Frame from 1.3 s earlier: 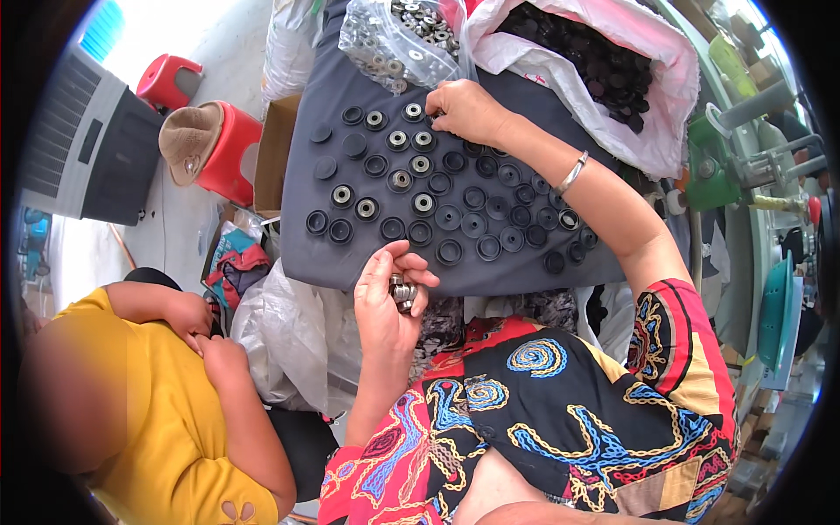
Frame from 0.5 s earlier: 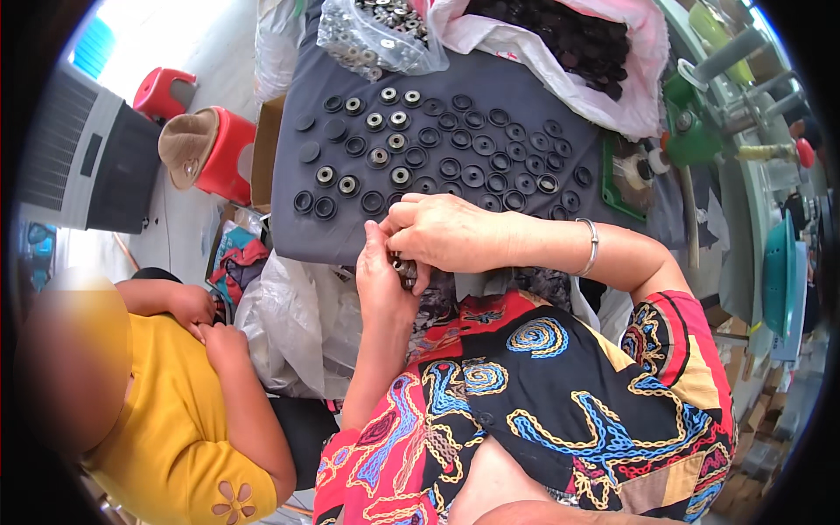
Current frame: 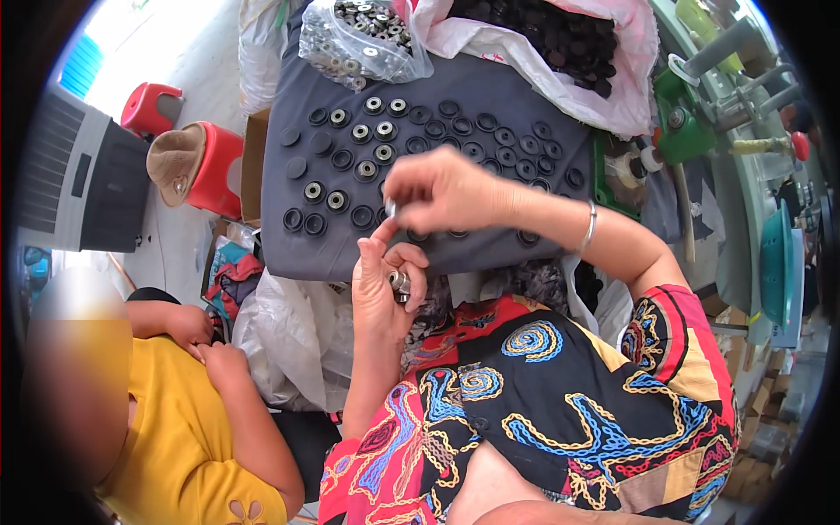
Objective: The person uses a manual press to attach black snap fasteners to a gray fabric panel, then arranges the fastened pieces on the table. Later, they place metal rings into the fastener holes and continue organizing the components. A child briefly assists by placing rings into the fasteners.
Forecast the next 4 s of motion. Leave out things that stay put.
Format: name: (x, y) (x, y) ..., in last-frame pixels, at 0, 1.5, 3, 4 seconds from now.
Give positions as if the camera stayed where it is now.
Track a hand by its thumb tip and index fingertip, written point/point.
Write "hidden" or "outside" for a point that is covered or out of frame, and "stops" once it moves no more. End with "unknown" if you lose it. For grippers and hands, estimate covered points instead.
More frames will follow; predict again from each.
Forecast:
metal ring: (390, 209) (418, 108) stops
left hand: (353, 239)/(403, 226) (378, 241)/(410, 230) (370, 247)/(390, 245) (391, 227)/(431, 221)
right hand: (407, 211)/(398, 197) (428, 289)/(413, 276) (416, 202)/(416, 195) (431, 273)/(416, 260)

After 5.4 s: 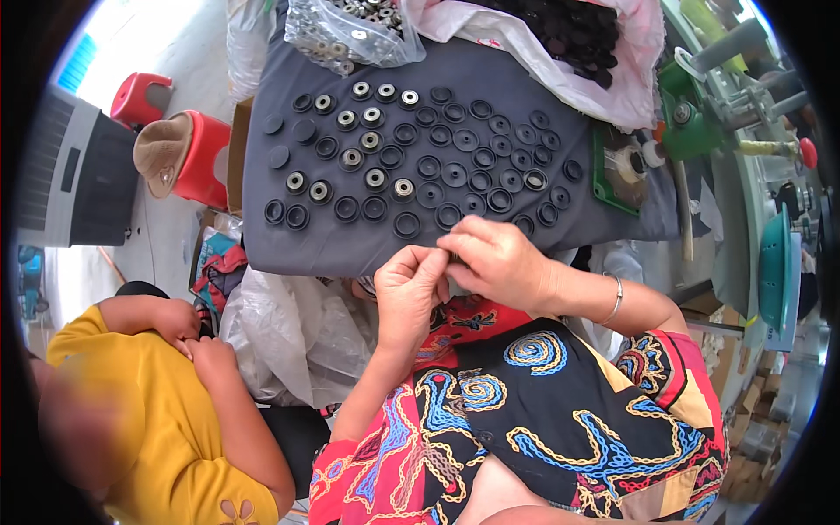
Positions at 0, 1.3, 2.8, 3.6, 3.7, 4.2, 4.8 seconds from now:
metal ring: hidden hidden hidden (412, 284) (418, 293) (445, 253) (474, 210)
left hand: (434, 247)/(439, 255) (372, 241)/(418, 230) (366, 243)/(403, 238) (361, 236)/(401, 226) (369, 235)/(413, 225) (384, 239)/(429, 234) (357, 246)/(391, 237)
right hand: (454, 259)/(450, 243) (428, 292)/(414, 273) (471, 184)/(468, 167) (449, 252)/(439, 245) (439, 291)/(421, 283) (445, 300)/(423, 293) (481, 213)/(479, 203)

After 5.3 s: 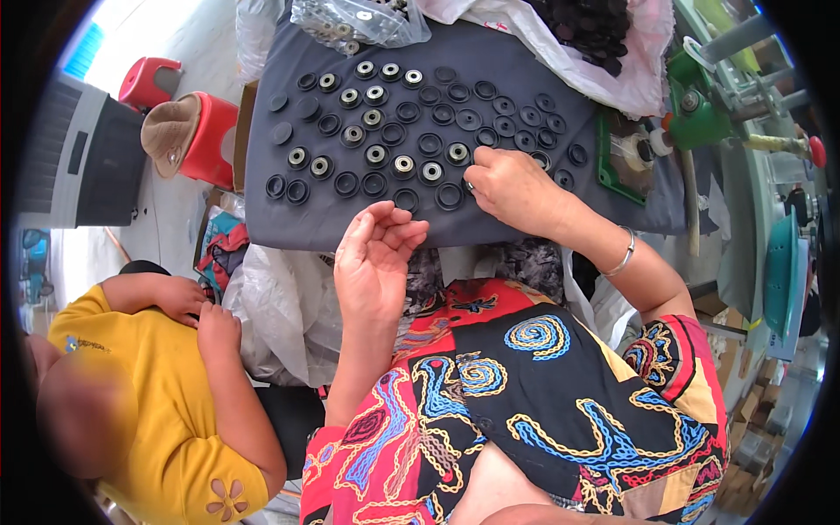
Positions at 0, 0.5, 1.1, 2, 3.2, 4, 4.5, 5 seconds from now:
metal ring: hidden hidden hidden (292, 141) hidden (327, 194) (313, 185) (304, 187)
black plastic cap: (308, 109) (308, 109) (303, 119) (292, 141) (350, 189) (323, 222) (317, 217) (312, 222)
left hand: (362, 216)/(387, 206) (285, 179)/(283, 165) (267, 145)/(264, 133) (284, 153)/(290, 134) (340, 196)/(346, 187) (312, 191)/(317, 179) (304, 186)/(306, 176) (299, 191)/(301, 179)
right hand: (479, 187)/(485, 186) (463, 162)/(469, 148) (321, 120)/(313, 105) (302, 159)/(293, 132) (355, 179)/(344, 169) (455, 46)/(443, 44) (324, 189)/(314, 173) (330, 189)/(321, 176)

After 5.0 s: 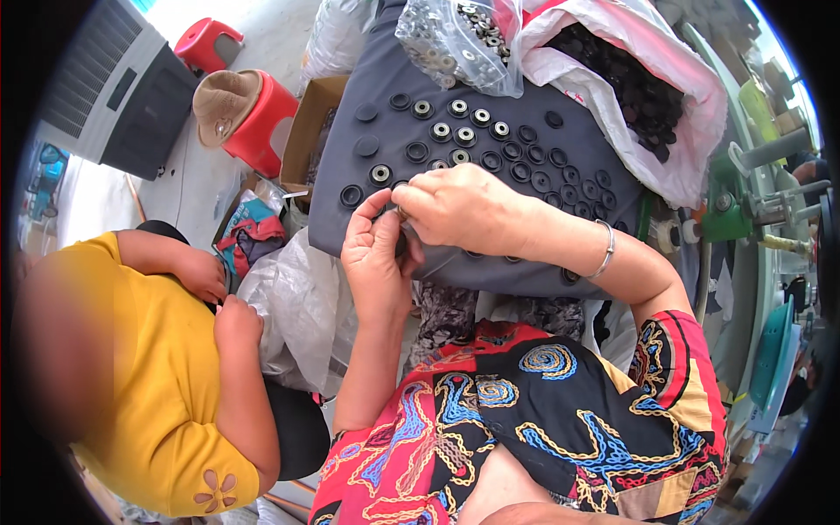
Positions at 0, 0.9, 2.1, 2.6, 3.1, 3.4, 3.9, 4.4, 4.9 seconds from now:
metal ring: (392, 207) (521, 205) (396, 129) (398, 128) stops
black plastic cap: (399, 244) (402, 124) stops
left hand: (388, 210)/(386, 197) (388, 133)/(403, 112) (363, 159)/(367, 133) (364, 148)/(366, 132) (354, 128)/(353, 115) (363, 109)/(364, 102) (351, 101)/(345, 87) (319, 196)/(325, 176) (349, 254)/(355, 238)
right hand: (417, 216)/(413, 202) (525, 214)/(518, 201) (401, 135)/(397, 126) (399, 134)/(399, 126) (423, 125)/(423, 117) (463, 115)/(461, 109) (499, 45)/(493, 40) (442, 22)/(450, 11) (457, 11)/(462, 12)

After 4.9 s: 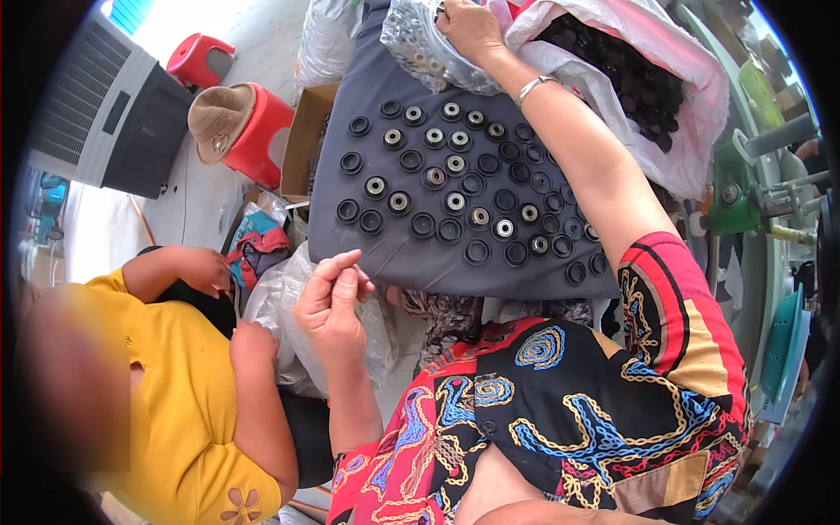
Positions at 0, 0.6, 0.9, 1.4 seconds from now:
handful of metal rings: (440, 12) (503, 30) (488, 174) (418, 289)
left hand: (349, 270)/(353, 254) (412, 230)/(402, 198) (406, 235)/(419, 203) (399, 261)/(416, 246)
right hand: (438, 12)/(444, 12) (503, 7)/(492, 11) (472, 143)/(473, 151) (419, 265)/(414, 243)

